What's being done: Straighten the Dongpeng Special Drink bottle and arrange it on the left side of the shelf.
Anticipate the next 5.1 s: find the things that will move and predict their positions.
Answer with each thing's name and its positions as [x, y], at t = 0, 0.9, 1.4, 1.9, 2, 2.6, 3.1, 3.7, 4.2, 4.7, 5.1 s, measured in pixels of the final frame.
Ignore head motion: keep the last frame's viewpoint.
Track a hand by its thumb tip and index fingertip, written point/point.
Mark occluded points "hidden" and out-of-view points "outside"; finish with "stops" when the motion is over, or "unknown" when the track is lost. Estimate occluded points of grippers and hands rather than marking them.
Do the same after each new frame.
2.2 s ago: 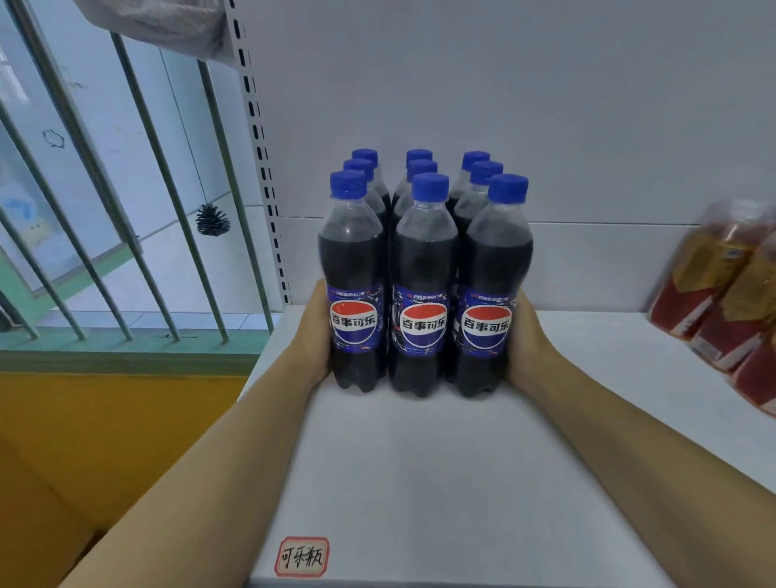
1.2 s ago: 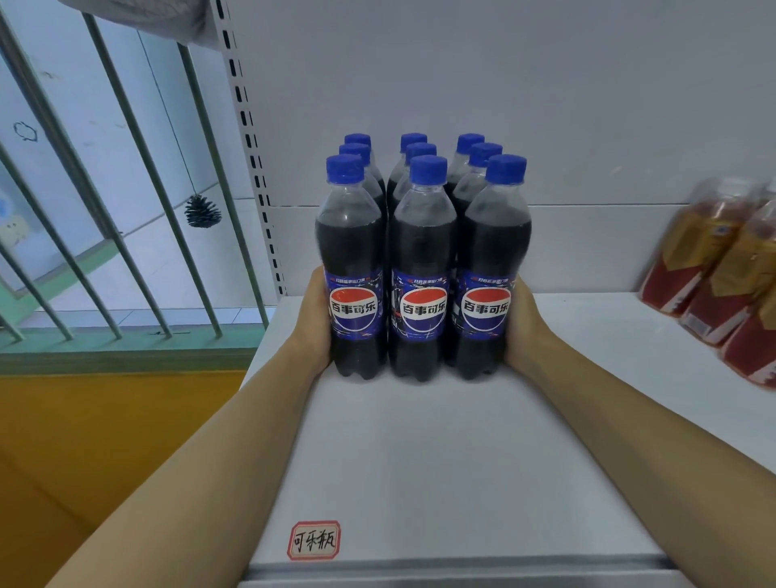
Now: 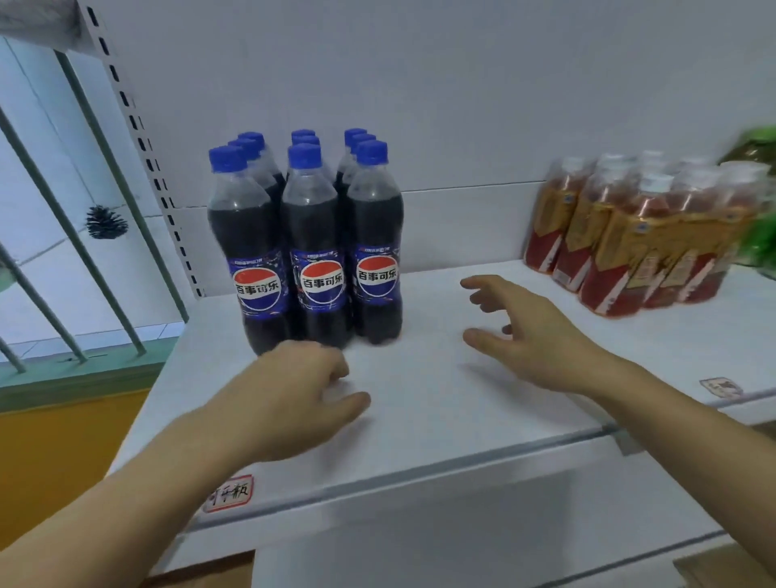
bunch of orange Dongpeng drink bottles: [649, 236] [687, 230] [688, 228] [655, 234] [649, 235] [635, 239] [630, 237] [631, 237] [638, 235] [654, 234] [640, 234]
left hand: [370, 390]/[346, 376] [592, 230]/[581, 237] [582, 222]/[641, 223] [558, 222]/[603, 224] [552, 222]/[602, 223] [541, 224]/[588, 227] [567, 217]/[589, 224] [537, 208]/[545, 223] [607, 305]/[563, 239] [646, 300]/[579, 253] [639, 293]/[552, 264]
right hand: [463, 329]/[462, 281] [721, 212]/[710, 219] [689, 208]/[677, 216] [657, 220]/[651, 227] [651, 221]/[641, 229] [644, 225]/[639, 231] [662, 200]/[609, 215] [704, 190]/[630, 206] [675, 299]/[643, 229] [661, 289]/[669, 212] [642, 282]/[671, 222]

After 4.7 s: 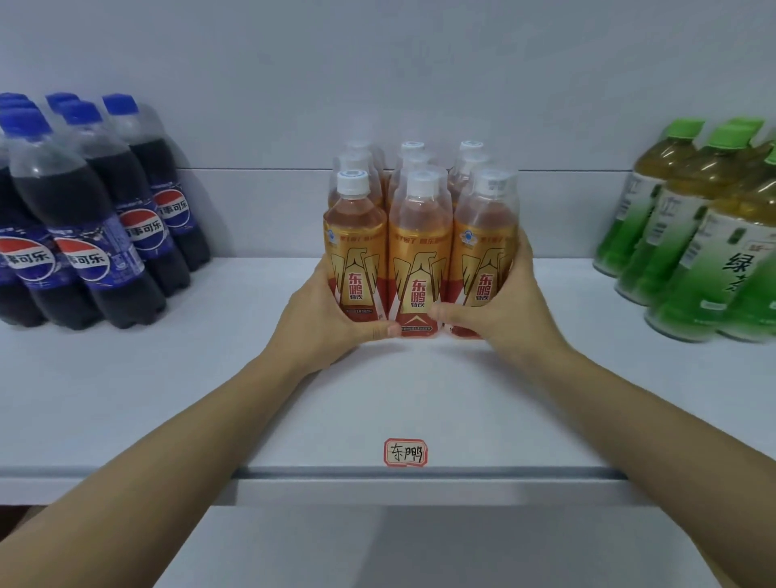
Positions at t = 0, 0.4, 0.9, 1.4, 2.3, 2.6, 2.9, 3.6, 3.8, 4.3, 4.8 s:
bunch of green tea bottles: [703, 230] [703, 230] [703, 230] [703, 230] [703, 230] [703, 230] [703, 230] [703, 230] [703, 230] [706, 237] [677, 238]
left hand: [406, 328]/[366, 260] [407, 319]/[356, 269] [385, 329]/[361, 263] [316, 218]/[357, 236] [335, 226]/[374, 239] [336, 232]/[366, 249] [312, 304]/[307, 328] [641, 318]/[617, 307] [635, 243]/[619, 257] [649, 226]/[690, 243] [623, 229]/[676, 246]
right hand: [424, 318]/[494, 223] [420, 306]/[496, 235] [454, 323]/[475, 271] [515, 209]/[456, 219] [486, 229]/[449, 239] [521, 223]/[466, 230] [524, 289]/[525, 263] outside outside outside [768, 230]/[761, 245]

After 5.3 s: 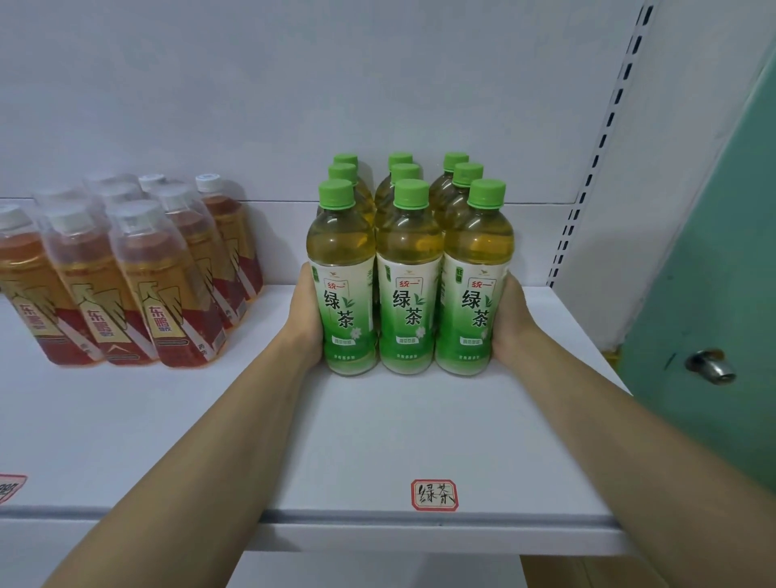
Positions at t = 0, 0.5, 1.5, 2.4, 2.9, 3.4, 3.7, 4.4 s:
left hand: [324, 260]/[361, 278] [335, 291]/[339, 273] [372, 356]/[351, 288] [366, 354]/[351, 289] [373, 352]/[349, 286] [392, 361]/[337, 279] [396, 360]/[342, 290] [380, 365]/[356, 295]
right hand: [477, 261]/[449, 277] [468, 351]/[468, 284] [455, 357]/[467, 286] [452, 353]/[480, 285] [445, 348]/[472, 297] [410, 364]/[472, 273] [407, 356]/[476, 274] [438, 356]/[478, 287]

